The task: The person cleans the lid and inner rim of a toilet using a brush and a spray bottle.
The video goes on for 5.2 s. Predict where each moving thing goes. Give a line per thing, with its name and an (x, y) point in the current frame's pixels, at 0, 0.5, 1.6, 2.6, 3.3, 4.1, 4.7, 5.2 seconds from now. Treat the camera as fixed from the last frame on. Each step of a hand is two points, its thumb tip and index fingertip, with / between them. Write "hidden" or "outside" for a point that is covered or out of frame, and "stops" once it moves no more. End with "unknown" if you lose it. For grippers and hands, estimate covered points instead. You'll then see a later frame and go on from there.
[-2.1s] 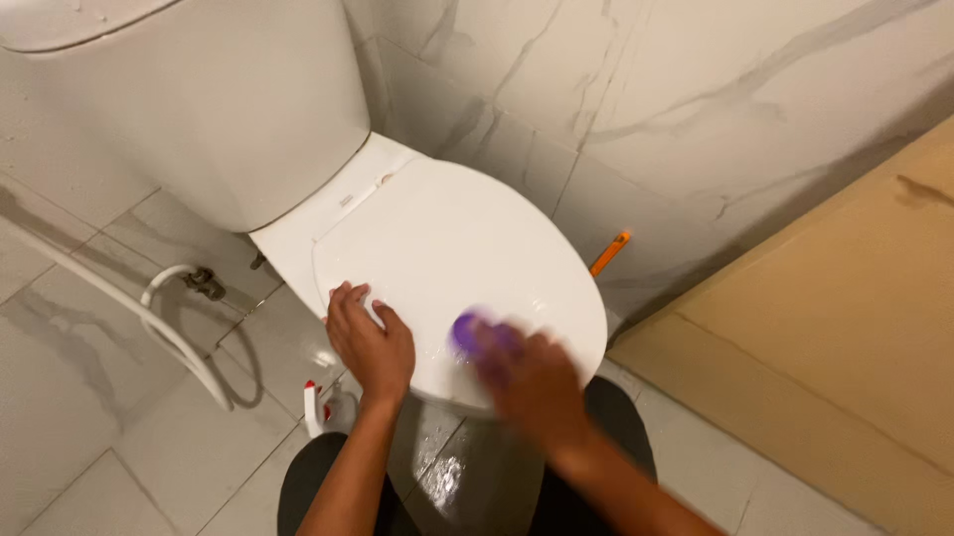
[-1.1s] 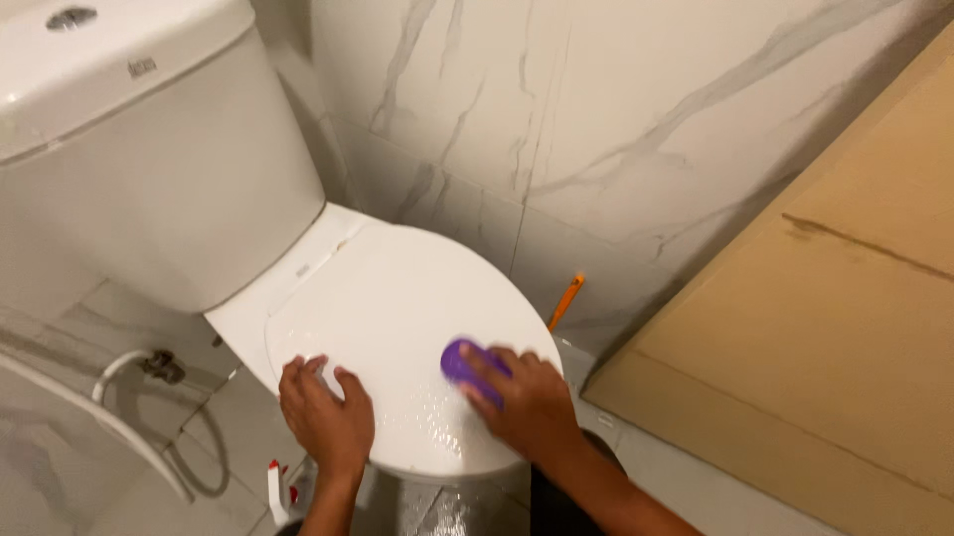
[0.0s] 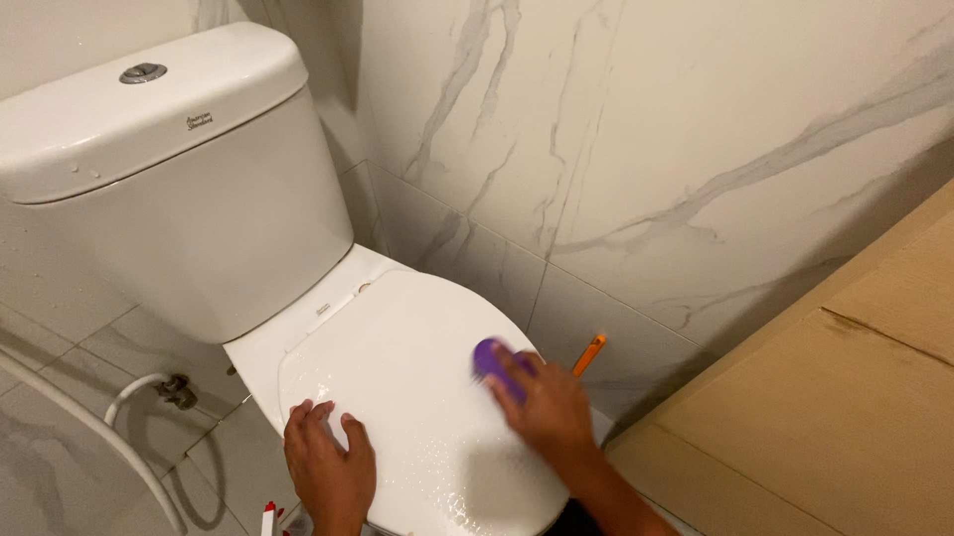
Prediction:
purple scrub brush: (504, 368) (514, 347) (504, 318) (454, 315) (467, 300) (392, 307) (390, 295) (392, 293)
right hand: (488, 382)/(492, 340) (505, 357)/(511, 324) (488, 327)/(504, 296) (446, 323)/(452, 291) (461, 308)/(471, 277) (382, 323)/(384, 287) (379, 308)/(383, 274) (384, 304)/(388, 273)

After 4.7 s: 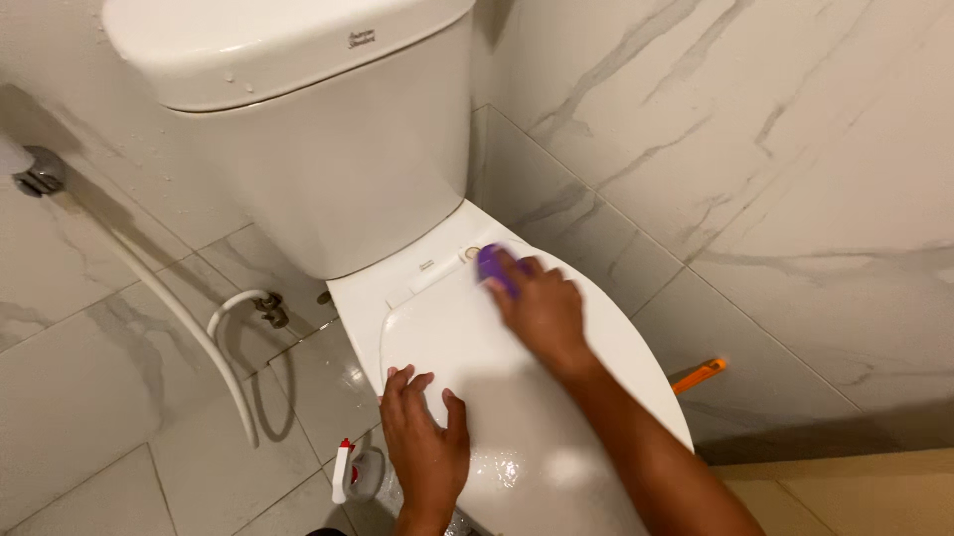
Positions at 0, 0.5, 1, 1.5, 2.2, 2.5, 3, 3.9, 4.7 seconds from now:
purple scrub brush: (502, 271) (505, 270) (549, 288) (587, 352) (557, 484) (638, 462) (598, 484) (465, 444) (499, 445)
left hand: (445, 395)/(433, 378) (444, 396)/(431, 378) (415, 415)/(428, 380) (412, 410)/(420, 392) (420, 420)/(417, 411) (422, 420)/(412, 408) (417, 459)/(401, 452) (404, 454)/(406, 445) (413, 466)/(412, 454)
right hand: (489, 284)/(498, 247) (495, 281)/(503, 246) (538, 298)/(551, 263) (570, 362)/(588, 327) (541, 498)/(551, 453) (616, 470)/(633, 429) (583, 496)/(593, 455) (456, 467)/(454, 422) (484, 458)/(494, 415)

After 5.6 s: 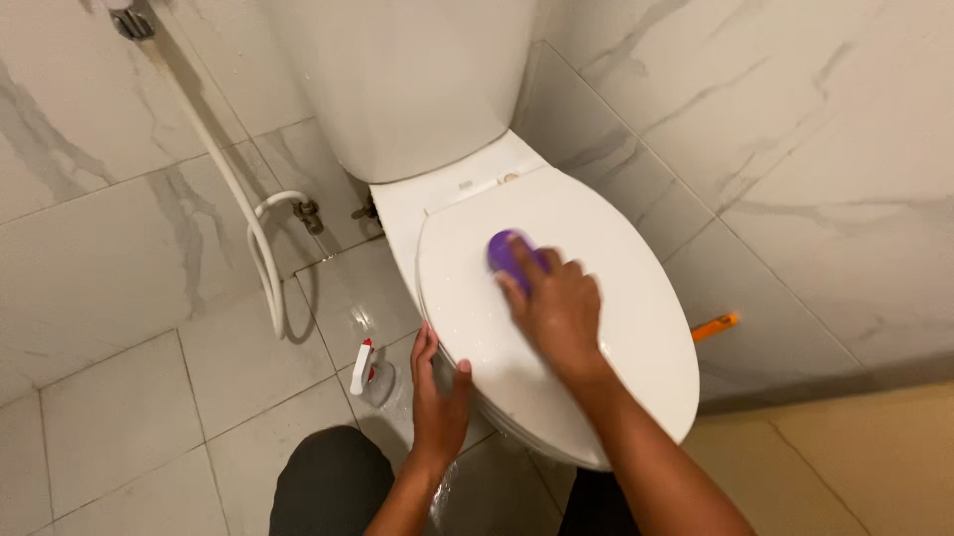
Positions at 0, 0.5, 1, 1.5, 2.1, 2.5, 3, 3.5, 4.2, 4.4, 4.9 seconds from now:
purple scrub brush: (516, 261) (459, 258) (461, 221) (464, 213) (424, 255) (420, 253) (411, 292) (419, 340) (493, 332) (459, 378) (498, 388)
left hand: (463, 361)/(430, 331) (474, 366)/(427, 323) (477, 369)/(425, 321) (466, 363)/(422, 319) (472, 366)/(418, 312) (436, 347)/(422, 314) (430, 353)/(426, 313) (416, 367)/(431, 334) (393, 315)/(400, 304) (420, 304)/(408, 280) (442, 303)/(405, 276)
right hand: (499, 275)/(513, 234) (454, 270)/(461, 227) (446, 235)/(455, 192) (448, 226)/(460, 186) (411, 276)/(414, 230) (409, 274)/(413, 228) (402, 314)/(402, 269) (407, 362)/(409, 322) (476, 351)/(489, 311) (444, 399)/(455, 356) (483, 406)/(494, 363)

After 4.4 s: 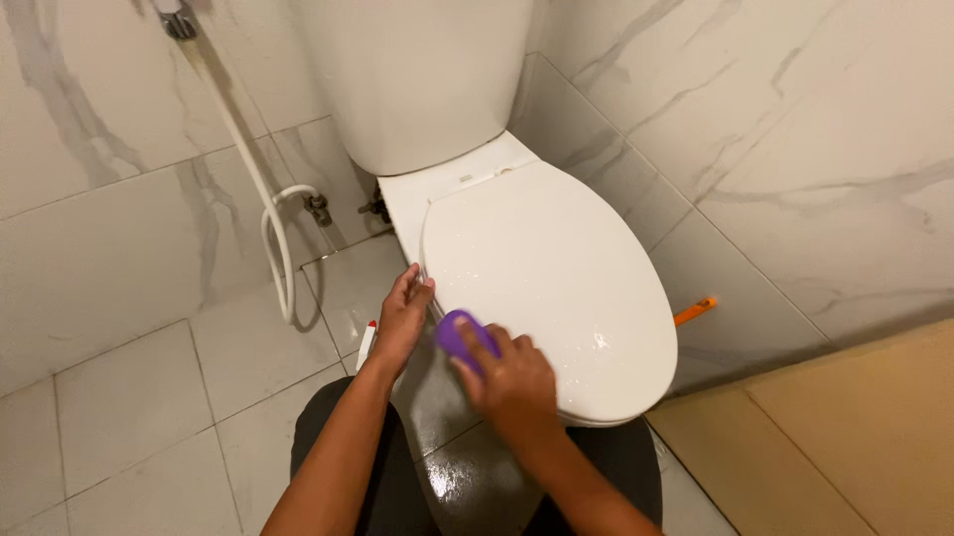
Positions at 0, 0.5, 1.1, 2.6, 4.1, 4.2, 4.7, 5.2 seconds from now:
purple scrub brush: (467, 341) (501, 350) (593, 338) (661, 342) (607, 321) (633, 317) (652, 294) (651, 263)
left hand: (430, 281)/(418, 263) (450, 281)/(415, 259) (459, 283)/(416, 257) (466, 314)/(422, 279) (475, 327)/(451, 283) stops
right hand: (452, 360)/(464, 321) (488, 367)/(498, 326) (576, 348)/(593, 314) (642, 350)/(664, 319) (587, 335)/(608, 296) (619, 323)/(638, 289) (636, 301)/(657, 270) (638, 271)/(660, 242)

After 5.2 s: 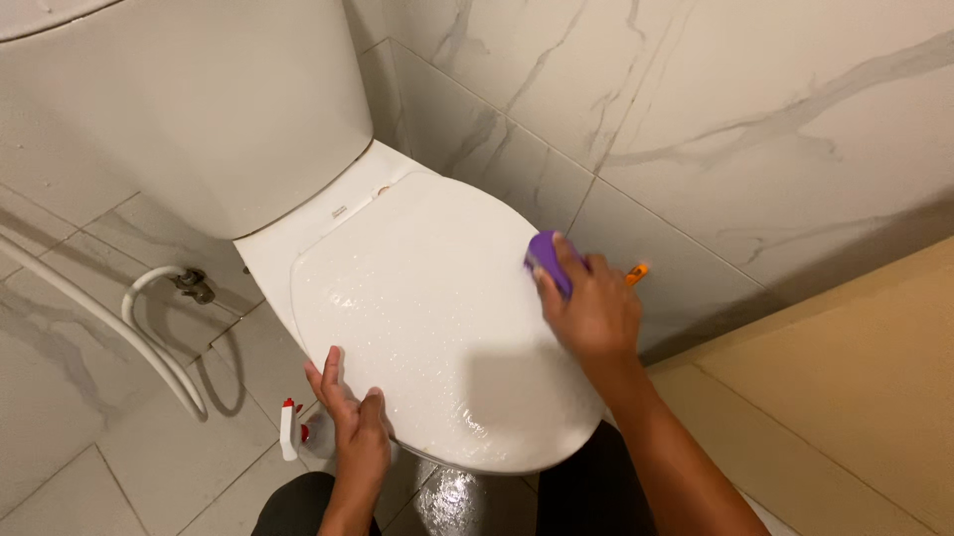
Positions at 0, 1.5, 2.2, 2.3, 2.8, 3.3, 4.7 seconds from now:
purple scrub brush: (553, 264) (484, 217) (508, 244) (529, 239) (546, 317) (502, 394) (386, 403)
left hand: (374, 393)/(337, 349) (352, 373)/(333, 333) (347, 369)/(322, 328) (346, 367)/(322, 324) (344, 362)/(321, 321) (341, 368)/(315, 329) (344, 407)/(326, 374)
right hand: (541, 276)/(557, 236) (471, 228)/(485, 193) (498, 256)/(506, 220) (516, 252)/(534, 215) (529, 331)/(542, 288) (488, 413)/(494, 365) (379, 427)/(378, 380)

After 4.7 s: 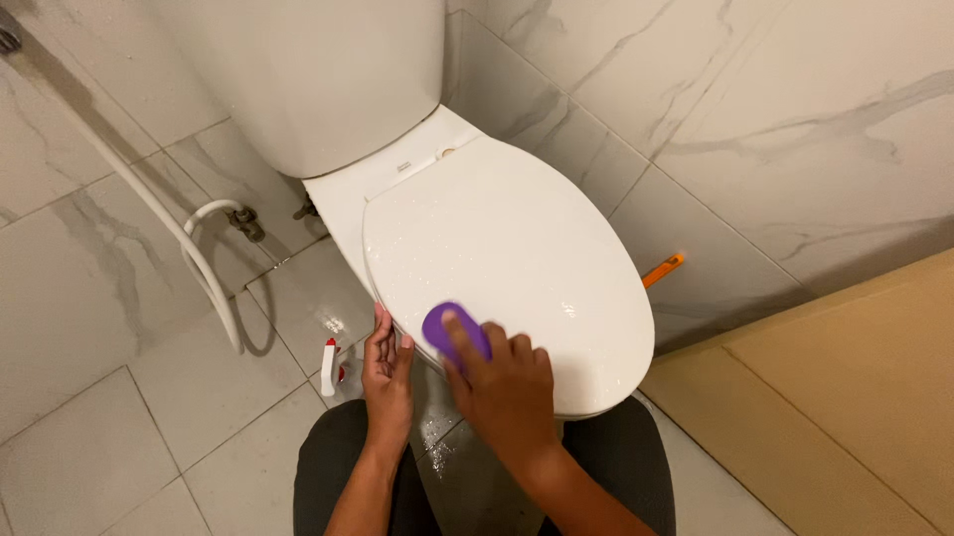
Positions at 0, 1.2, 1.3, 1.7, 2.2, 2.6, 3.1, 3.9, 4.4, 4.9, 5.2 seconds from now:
purple scrub brush: (456, 337) (429, 255) (395, 294) (389, 260) (372, 245) (372, 228) (382, 217) (507, 140) (528, 163) (547, 198) (546, 215)
left hand: (408, 340)/(389, 311) (427, 351)/(394, 320) (433, 357)/(392, 322) (429, 336)/(382, 314) (410, 315)/(369, 285) (408, 311)/(372, 278) (400, 310)/(368, 277) (398, 307)/(368, 271) stops
right hand: (445, 358)/(452, 313) (416, 274)/(424, 230) (387, 311)/(379, 268) (378, 280)/(373, 234) (366, 270)/(358, 220) (364, 253)/(358, 206) (376, 237)/(372, 193) (499, 150)/(512, 116) (519, 172)/(531, 139) (541, 206)/(542, 171) (532, 226)/(546, 189)

